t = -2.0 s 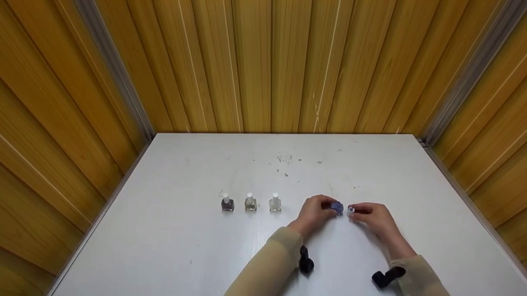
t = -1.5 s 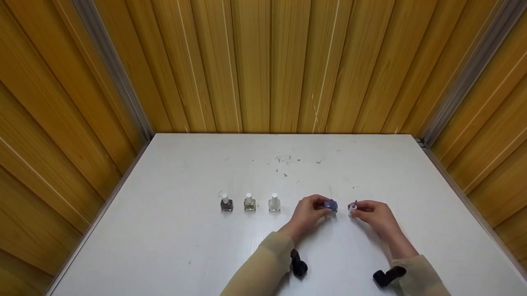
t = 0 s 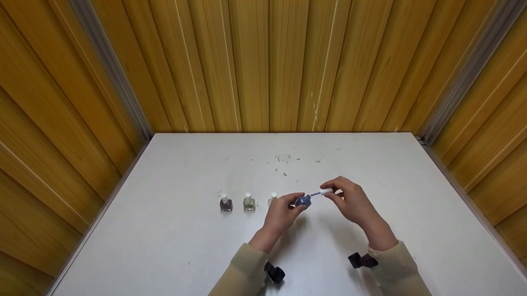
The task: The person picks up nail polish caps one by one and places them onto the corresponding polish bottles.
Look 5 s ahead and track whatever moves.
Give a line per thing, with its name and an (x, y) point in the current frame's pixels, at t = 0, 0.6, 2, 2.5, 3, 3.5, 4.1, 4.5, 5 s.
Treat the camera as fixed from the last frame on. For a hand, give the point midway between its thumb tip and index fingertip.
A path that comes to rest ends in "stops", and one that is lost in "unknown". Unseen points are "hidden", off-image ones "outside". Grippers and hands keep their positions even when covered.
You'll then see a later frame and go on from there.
white nail polish cap with brush: (326, 192) (323, 196) (312, 196) stops
right hand: (327, 195) (324, 199) (317, 195) stops

